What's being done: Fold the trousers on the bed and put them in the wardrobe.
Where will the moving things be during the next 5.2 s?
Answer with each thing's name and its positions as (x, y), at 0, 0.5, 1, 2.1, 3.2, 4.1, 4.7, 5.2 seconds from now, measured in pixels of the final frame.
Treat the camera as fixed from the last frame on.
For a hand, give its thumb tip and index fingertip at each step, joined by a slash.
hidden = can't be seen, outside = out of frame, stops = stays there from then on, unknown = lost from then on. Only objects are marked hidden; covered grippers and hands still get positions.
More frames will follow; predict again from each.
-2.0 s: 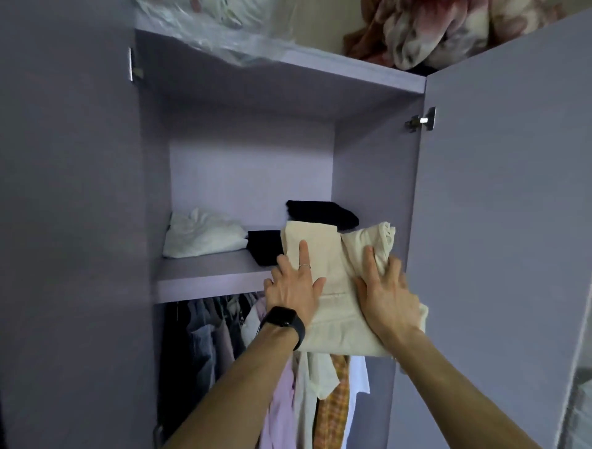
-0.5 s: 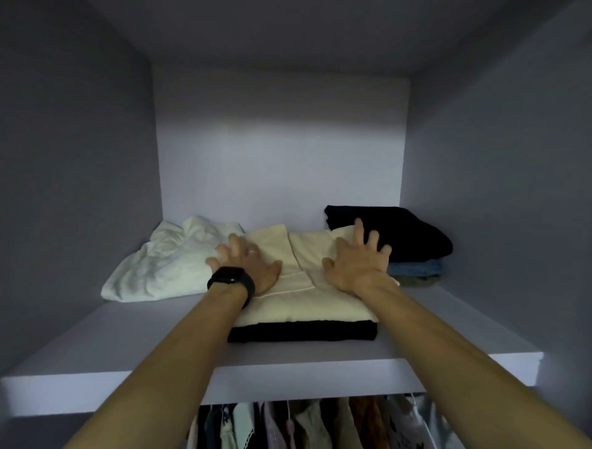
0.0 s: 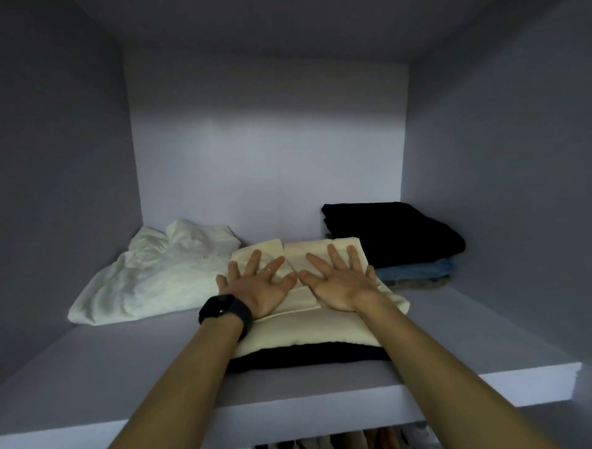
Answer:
left hand: (296, 275)/(282, 256) (258, 326)/(249, 289) unknown
right hand: (301, 273)/(310, 253) (334, 278)/(323, 264) unknown

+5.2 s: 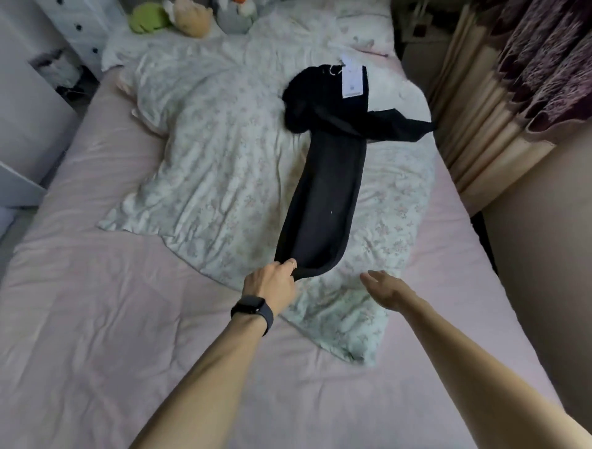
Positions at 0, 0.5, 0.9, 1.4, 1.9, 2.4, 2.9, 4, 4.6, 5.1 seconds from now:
black trousers with tag: (335, 148) (311, 208) (310, 239) (310, 239) (304, 227) (288, 216) (88, 221) hidden hidden hidden
left hand: (284, 274)/(291, 262) outside (171, 401)/(180, 374) (283, 179)/(278, 166) (282, 164)/(266, 149) (253, 139)/(242, 126) unknown
right hand: (363, 271)/(369, 272) (276, 371)/(287, 335) (270, 331)/(279, 298) (327, 160)/(341, 144) (334, 171)/(342, 157) (325, 143)/(332, 147) outside unknown

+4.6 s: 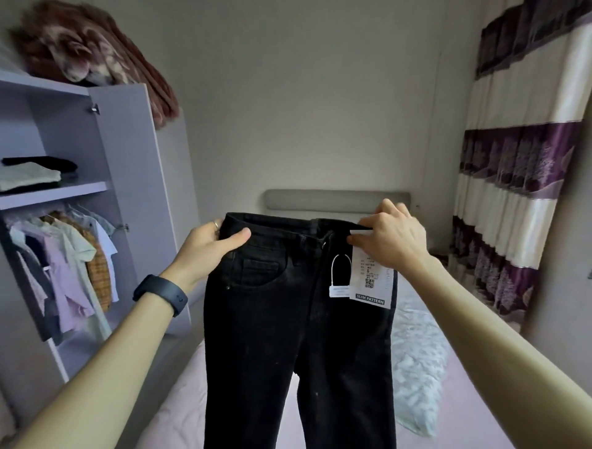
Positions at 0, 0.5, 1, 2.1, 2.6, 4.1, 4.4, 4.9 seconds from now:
black trousers with tag: (298, 356) (270, 382) (264, 371) (268, 393) (266, 396) (316, 311) (314, 330) (315, 371)
left hand: (248, 230)/(248, 227) (226, 261)/(230, 256) (259, 258)/(269, 252) (261, 260)/(253, 235) (255, 275)/(252, 259) (310, 273)/(309, 271) (312, 292)/(309, 286) (296, 393)/(290, 390)
right hand: (345, 234)/(356, 233) (344, 255)/(341, 255) (308, 258)/(281, 254) (307, 271)/(307, 262) (304, 274)/(308, 267) (329, 275)/(332, 275) (326, 294)/(334, 288) (320, 391)/(329, 381)

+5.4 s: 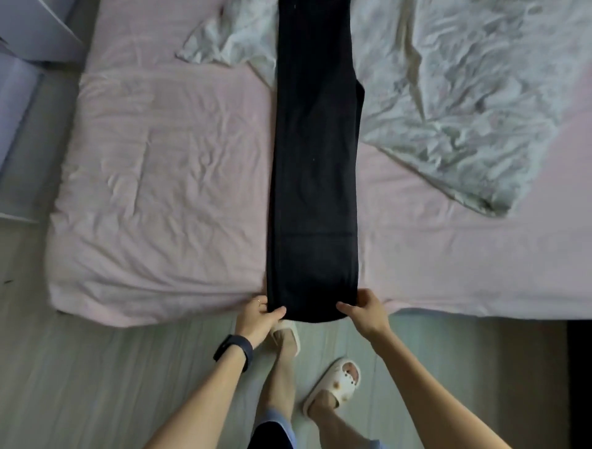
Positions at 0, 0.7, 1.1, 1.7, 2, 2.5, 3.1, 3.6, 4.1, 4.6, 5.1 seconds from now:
black trousers with tag: (314, 139) (314, 193) (313, 198) (309, 206) (309, 205) (314, 196) (315, 199) (314, 191) (313, 155) (313, 155) (314, 131)
left hand: (286, 311)/(279, 307) (279, 346)/(266, 336) (282, 341)/(278, 347) (285, 344)/(281, 342) (285, 348)/(281, 347) (280, 372)/(276, 369) (270, 377)/(270, 372) (276, 371)/(267, 358) (319, 276)/(321, 259) (320, 120)/(322, 107) (324, 93)/(324, 62)
right hand: (337, 306)/(347, 298) (333, 352)/(333, 348) (331, 358)/(332, 351) (317, 348)/(323, 332) (315, 357)/(315, 337) (340, 371)/(342, 370) (332, 377)/(333, 378) (330, 379)/(339, 363) (361, 284)/(361, 263) (362, 117)/(367, 115) (348, 66)/(343, 78)

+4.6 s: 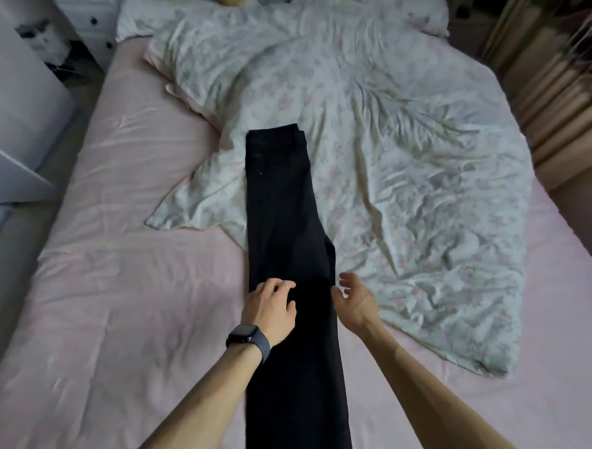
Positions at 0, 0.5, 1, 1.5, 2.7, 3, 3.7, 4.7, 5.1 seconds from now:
black trousers with tag: (294, 287) (290, 273) (295, 266) (295, 260) (293, 303) (293, 344) (296, 415) (300, 405) (294, 309)
left hand: (293, 296)/(294, 277) (295, 249)/(292, 220) (306, 238)/(305, 215) (292, 248)/(288, 229) outside outside outside outside (241, 214)/(241, 210)
right hand: (335, 286)/(340, 276) (315, 225)/(312, 237) (335, 221)/(339, 222) (307, 242)/(309, 221) outside outside outside outside (310, 218)/(309, 215)

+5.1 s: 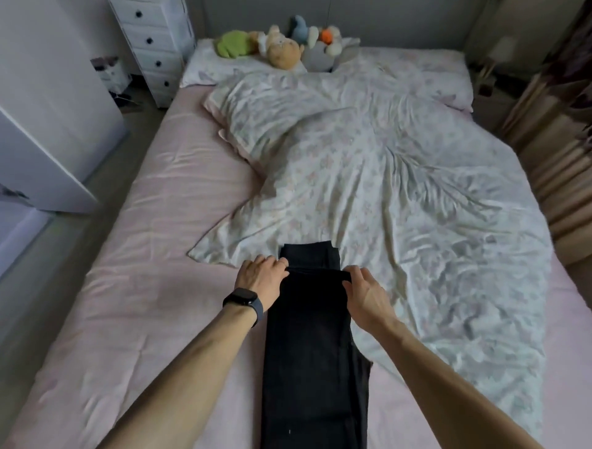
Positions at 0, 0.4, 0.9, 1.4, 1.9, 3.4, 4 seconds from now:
black trousers with tag: (313, 356) (311, 326) (312, 340) (312, 340) (312, 340) (311, 395) (313, 397)
left hand: (284, 267)/(283, 262) (289, 242)/(288, 239) (300, 272)/(300, 254) (299, 365)/(298, 340) (302, 446)/(301, 407) (277, 428)/(276, 410) (286, 324)/(279, 313)
right hand: (347, 279)/(345, 275) (335, 246)/(335, 240) (318, 270)/(319, 250) (313, 362)/(316, 335) (329, 436)/(335, 403) (353, 439)/(343, 427) (336, 331)/(351, 323)

